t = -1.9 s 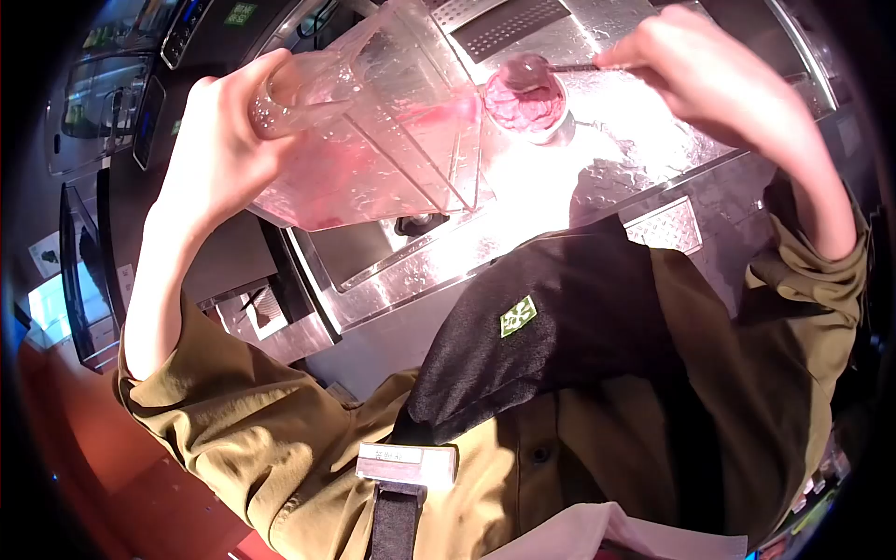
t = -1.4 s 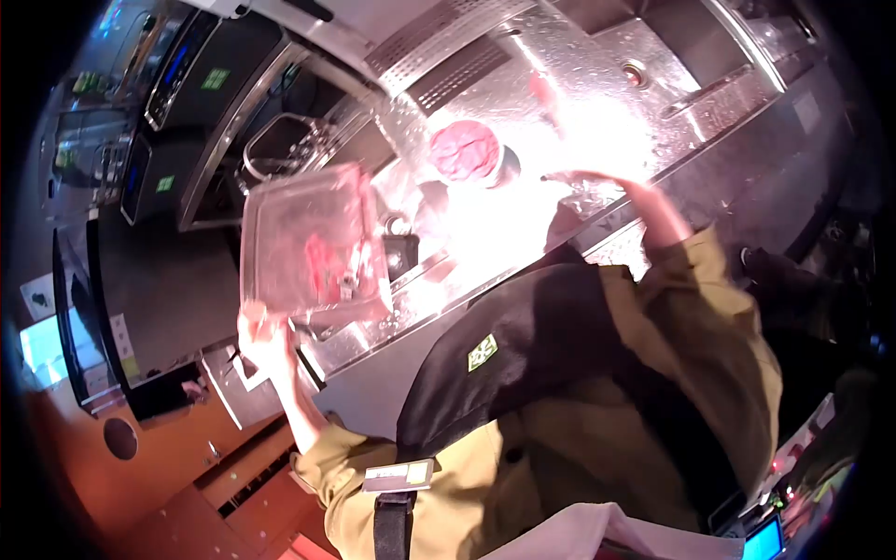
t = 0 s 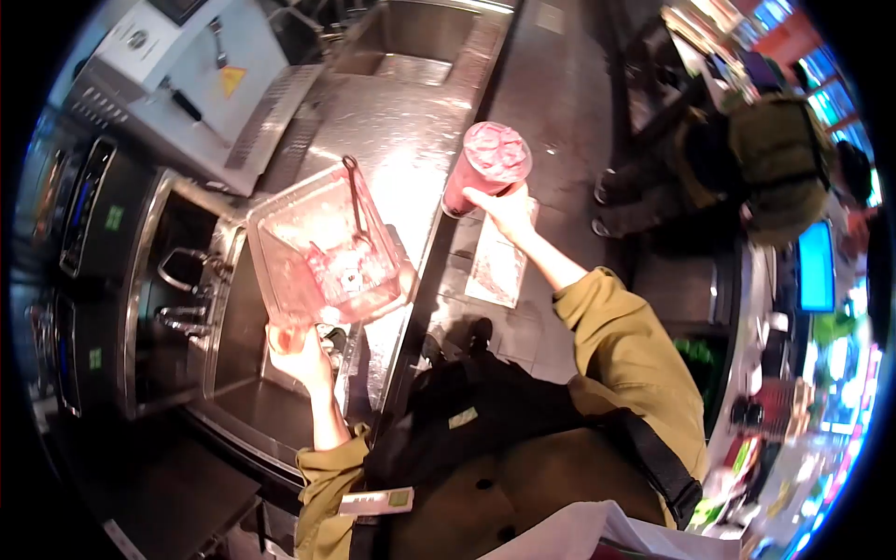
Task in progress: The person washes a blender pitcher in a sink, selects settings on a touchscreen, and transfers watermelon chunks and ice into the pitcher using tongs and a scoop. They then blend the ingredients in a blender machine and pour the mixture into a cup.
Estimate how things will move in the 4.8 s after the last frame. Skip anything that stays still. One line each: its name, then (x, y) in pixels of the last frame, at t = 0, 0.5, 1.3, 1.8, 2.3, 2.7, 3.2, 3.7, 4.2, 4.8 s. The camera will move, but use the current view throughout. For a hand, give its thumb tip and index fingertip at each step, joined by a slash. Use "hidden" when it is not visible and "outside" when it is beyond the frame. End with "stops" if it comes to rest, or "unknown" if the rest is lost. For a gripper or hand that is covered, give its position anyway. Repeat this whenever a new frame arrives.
clear blender pitcher: (330, 249) (285, 309) (498, 238) (551, 246) (464, 323) (284, 347) (290, 339) (289, 358) (292, 322) (278, 325)
cup of pink smoothie: (487, 167) (389, 148) (759, 329) (789, 354) hidden hidden hidden hidden hidden hidden
long-handled dark spoon: (356, 203) (313, 264) hidden hidden (443, 231) (291, 311) (294, 274) (298, 242) (303, 215) (330, 181)
left hand: (310, 325)/(294, 320) (285, 387)/(266, 386) (522, 232)/(516, 218) (545, 286)/(533, 269) (458, 401)/(454, 407) (305, 401)/(292, 410) (305, 367)/(298, 372) (297, 367)/(290, 373) (285, 327)/(296, 334) (277, 338)/(270, 350)
right hand: (467, 196)/(491, 153) (375, 173)/(401, 136) (736, 324)/(753, 326) (782, 345)/(784, 360) (696, 233)/(698, 217) (243, 293)/(232, 280) (305, 310)/(295, 305) (286, 330)/(292, 331) (310, 166)/(315, 173) (313, 264)/(316, 260)

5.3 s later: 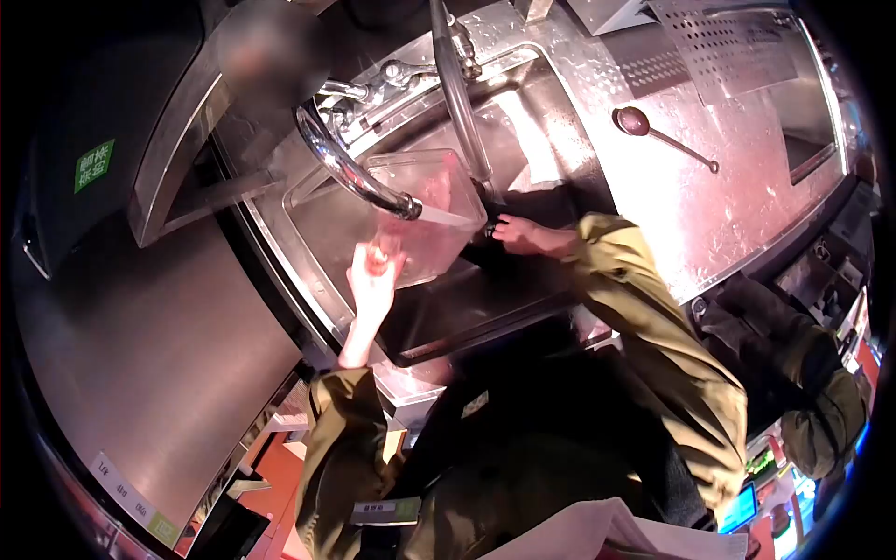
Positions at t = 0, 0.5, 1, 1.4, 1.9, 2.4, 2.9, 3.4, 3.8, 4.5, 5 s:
clear blender pitcher: (420, 213) (449, 229) (486, 208) (490, 222) (493, 227) (404, 259) (341, 300) (462, 221) (480, 201) (485, 229) (518, 242)
black square blender lid: (487, 235) (550, 177) (584, 177) (594, 191) (586, 182) (522, 186) (461, 221) (670, 202) (691, 208) stops
chrome faucet handle: (406, 71) (406, 71) (406, 71) (406, 71) (406, 71) (406, 71) (406, 71) (406, 71) (406, 71) (411, 89) hidden
left hand: (402, 252)/(380, 257) (515, 261)/(491, 249) (468, 254)/(453, 220) (466, 269)/(452, 228) (471, 262)/(477, 244) (409, 316)/(385, 284) (345, 374)/(326, 337) (438, 268)/(424, 227) (458, 217)/(442, 198) (460, 255)/(440, 221) (489, 324)/(490, 310)
right hand: (515, 238)/(513, 231) (565, 191)/(561, 182) (613, 212)/(610, 206) (621, 221)/(615, 216) (613, 206)/(606, 198) (533, 212)/(534, 172) (471, 219)/(480, 212) (718, 210)/(714, 209) (478, 158)/(456, 126) (428, 119)/(418, 97) (785, 278)/(788, 254)

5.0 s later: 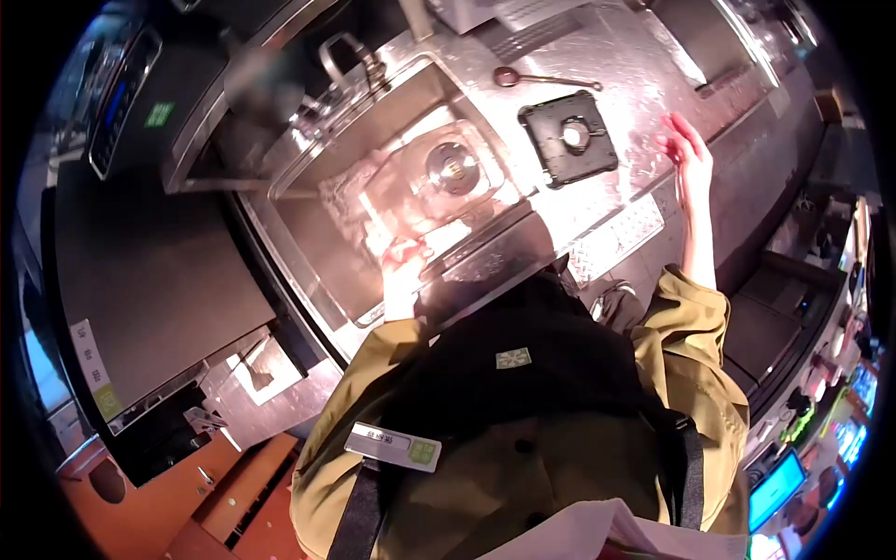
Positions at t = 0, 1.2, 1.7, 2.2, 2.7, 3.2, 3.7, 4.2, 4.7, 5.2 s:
right hand: (677, 133)/(673, 115) (794, 261)/(791, 263) (838, 125)/(837, 126) unknown

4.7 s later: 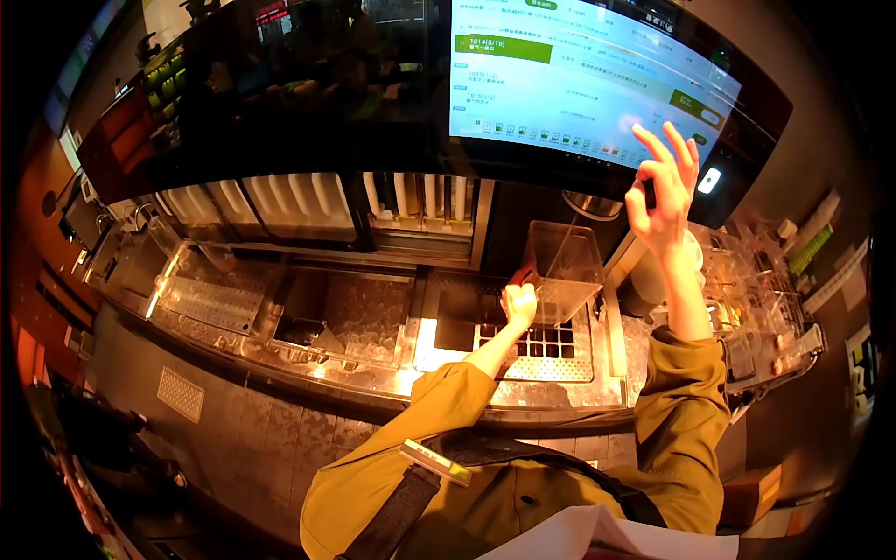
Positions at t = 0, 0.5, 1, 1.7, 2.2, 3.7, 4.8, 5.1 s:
clear blender pitcher: (563, 269) (563, 270) (562, 269) (563, 271) (561, 274) (656, 467) (770, 334) (776, 334)
left hand: (525, 284)/(523, 269) (525, 285)/(525, 268) (525, 284)/(529, 278) (531, 279)/(533, 289) (545, 273)/(541, 270) (682, 493)/(674, 476) (793, 352)/(775, 351) (793, 356)/(779, 355)
right hand: (647, 184)/(652, 179) (666, 172)/(674, 167) (635, 181)/(641, 175) (673, 164)/(677, 159) (666, 206)/(670, 201) outside (756, 366)/(755, 357) (749, 362)/(748, 352)

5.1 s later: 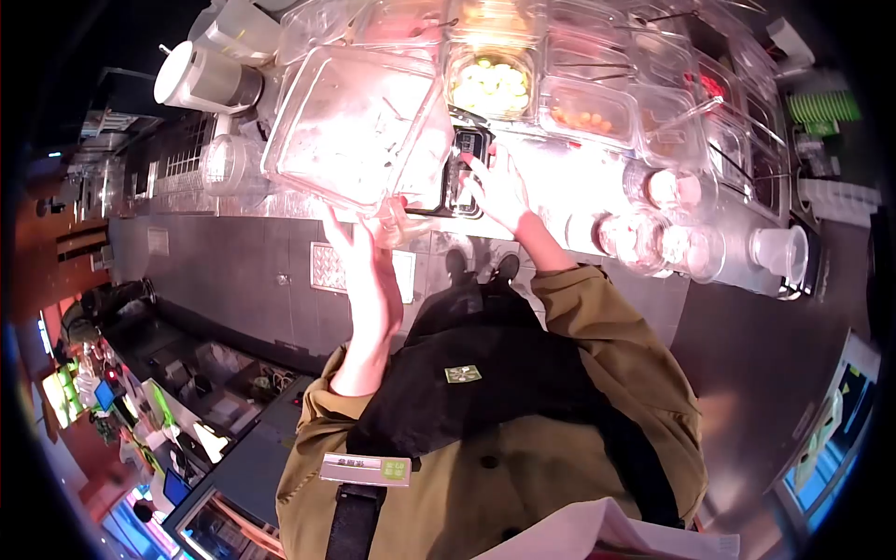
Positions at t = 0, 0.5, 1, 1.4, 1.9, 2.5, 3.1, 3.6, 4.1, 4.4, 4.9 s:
steel fridge door: (253, 412) (253, 412) (253, 412) (253, 412) (674, 288) (694, 351) (710, 345) (682, 337) hidden hidden hidden
clear tub of watermelon chunks: hidden hidden hidden hidden hidden (656, 205) (651, 289) (540, 363) (375, 348) (359, 347) (349, 345)
left hand: (357, 224)/(337, 198) (351, 245)/(348, 232) (424, 263)/(430, 251) (601, 290)/(579, 233) (603, 293)/(590, 273) (648, 198)/(649, 200) (636, 287)/(637, 286) (529, 395)/(531, 389) (394, 387)/(389, 379) (386, 384)/(381, 377) (369, 388)/(361, 375)
right hand: (467, 179)/(469, 157) (468, 166)/(472, 143) (533, 243)/(537, 232) (654, 265)/(642, 251) (656, 266)/(654, 261) (691, 416)/(701, 416) (694, 412)/(701, 415) (653, 375)/(649, 373) (619, 80)/(615, 73) (620, 70)/(618, 65) (595, 102)/(534, 60)

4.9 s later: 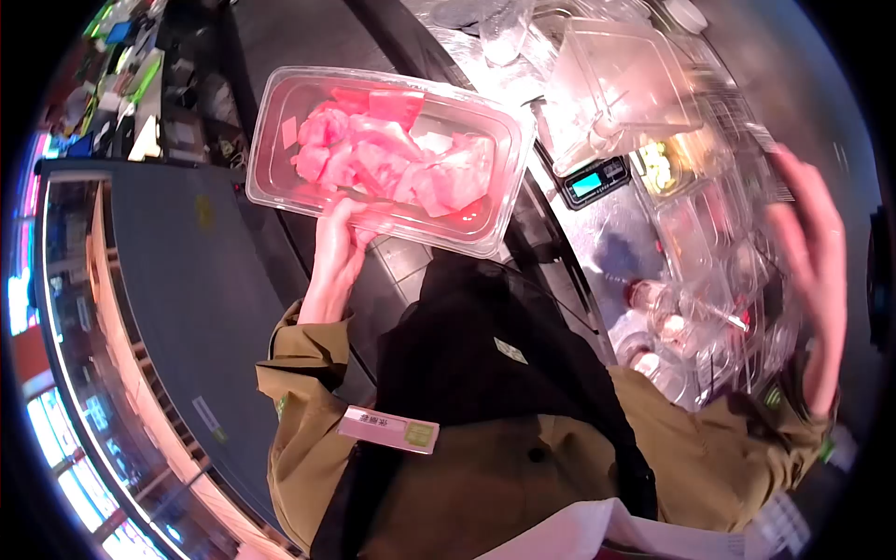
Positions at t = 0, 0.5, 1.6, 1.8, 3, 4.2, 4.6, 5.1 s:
clear tub of watermelon chunks: (389, 157) (370, 127) (374, 86) (389, 81) (354, 62) (369, 61) (389, 56) (397, 69)
metal tongs: hidden hidden (468, 182) (530, 135) hidden (465, 65) (499, 74) (685, 81)
watermelon chunk: hidden hidden (420, 164) (470, 114) hidden hidden hidden (594, 80)
large watermelon chunk: (384, 151) hidden (371, 77) (385, 74) (356, 53) (366, 59) (389, 67) (629, 30)
left hand: (359, 205)/(361, 191) (313, 125)/(336, 109) (318, 90)/(347, 86) (322, 91)/(348, 88) (314, 72)/(333, 74) (327, 72)/(341, 71) (329, 68)/(342, 68) (321, 67)/(334, 66)
right hand: (777, 203)/(774, 155) (432, 160)/(436, 150) (519, 221)/(522, 178) (593, 183)/(602, 135) (461, 99)/(464, 93) (488, 68)/(533, 84) (522, 81)/(539, 71) (723, 120)/(741, 112)

